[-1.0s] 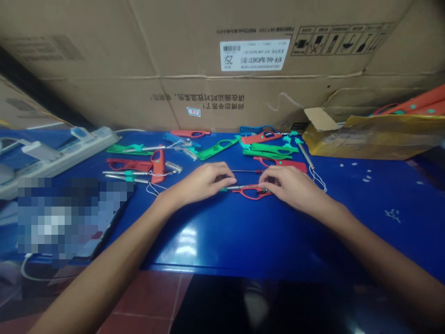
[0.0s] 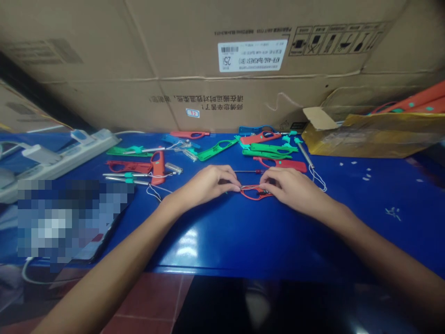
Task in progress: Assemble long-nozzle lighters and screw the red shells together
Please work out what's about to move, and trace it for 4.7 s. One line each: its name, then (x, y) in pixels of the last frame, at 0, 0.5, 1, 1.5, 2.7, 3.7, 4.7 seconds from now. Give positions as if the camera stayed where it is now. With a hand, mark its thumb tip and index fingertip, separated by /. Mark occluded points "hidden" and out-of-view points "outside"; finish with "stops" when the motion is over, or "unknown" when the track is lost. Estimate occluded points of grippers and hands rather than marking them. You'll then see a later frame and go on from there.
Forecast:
left hand: (241, 189)/(242, 192) (244, 188)/(246, 190) (245, 188)/(247, 190) (246, 189)/(247, 188) (244, 187)/(246, 184) (184, 155)/(183, 158) (204, 146)/(203, 151)
right hand: (262, 185)/(263, 189) (262, 184)/(260, 186) (256, 187)/(260, 188) (258, 184)/(259, 186) (262, 188)/(255, 189) (279, 175)/(273, 177) (271, 179)/(264, 181)

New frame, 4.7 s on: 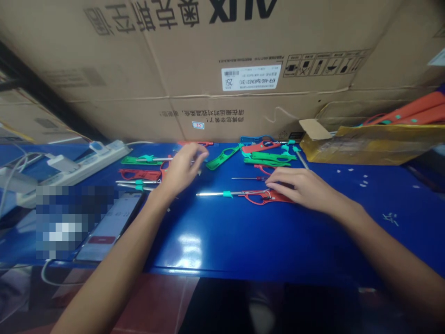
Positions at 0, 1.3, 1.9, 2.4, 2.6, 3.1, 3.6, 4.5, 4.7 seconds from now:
teal plastic trigger: hidden (248, 189) (249, 195) (247, 197) (249, 197) stops
left hand: (209, 156)/(208, 159) (243, 186)/(245, 184) (245, 192)/(243, 191) (244, 195)/(242, 194) (246, 196)/(243, 194) (247, 195)/(245, 194) (248, 196)/(244, 194) (244, 195)/(248, 197) (245, 194)/(247, 198)
right hand: (271, 186)/(264, 187) (272, 197)/(273, 190) (264, 205)/(262, 196) (262, 204)/(261, 195) (262, 205)/(261, 196) (262, 204)/(259, 196) (264, 203)/(260, 196) (261, 193)/(255, 197) (258, 193)/(257, 196)

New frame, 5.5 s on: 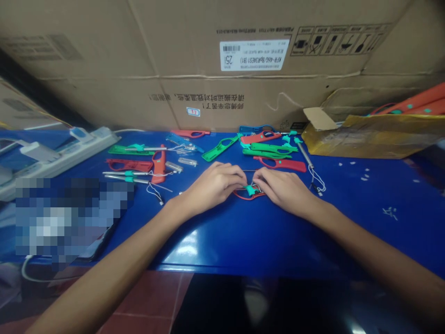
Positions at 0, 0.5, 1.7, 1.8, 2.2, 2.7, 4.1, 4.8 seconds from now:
right hand: (256, 182)/(257, 182) (254, 181)/(254, 183) (255, 182)/(255, 183) (255, 183)/(255, 183) (257, 179)/(256, 178) (255, 183)/(254, 177) (254, 193)/(249, 185) (255, 192)/(249, 186)

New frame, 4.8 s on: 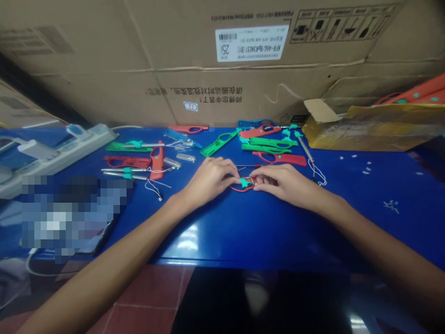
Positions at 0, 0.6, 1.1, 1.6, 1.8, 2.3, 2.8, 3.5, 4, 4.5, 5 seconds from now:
left hand: (242, 182)/(238, 182) (235, 178)/(238, 176) (231, 181)/(229, 176) (232, 178)/(239, 175) (232, 178)/(238, 177) stops

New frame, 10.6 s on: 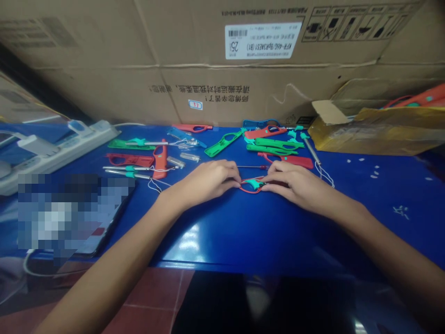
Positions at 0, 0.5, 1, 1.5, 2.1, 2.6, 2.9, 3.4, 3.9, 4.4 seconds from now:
small clear gas tank: (190, 157) (190, 157) (191, 156) (197, 159) (213, 159) (232, 167) (236, 169) (243, 169) (250, 172) (256, 177)
tiny white plastic piece: hidden hidden hidden hidden hidden hidden (358, 169) (333, 155) (270, 166) (265, 173)
left hand: (240, 184)/(242, 186) (237, 187)/(237, 185) (192, 152)/(198, 150) (199, 161)/(200, 162) (215, 162)/(214, 161) (234, 171)/(233, 168) (237, 174)/(237, 171) (243, 174)/(245, 170) (250, 176)/(254, 173) (254, 180)/(262, 176)
right hand: (263, 187)/(257, 186) (266, 189)/(259, 187) (272, 178)/(265, 180) (332, 156)/(343, 167) (348, 158)/(351, 163) unknown

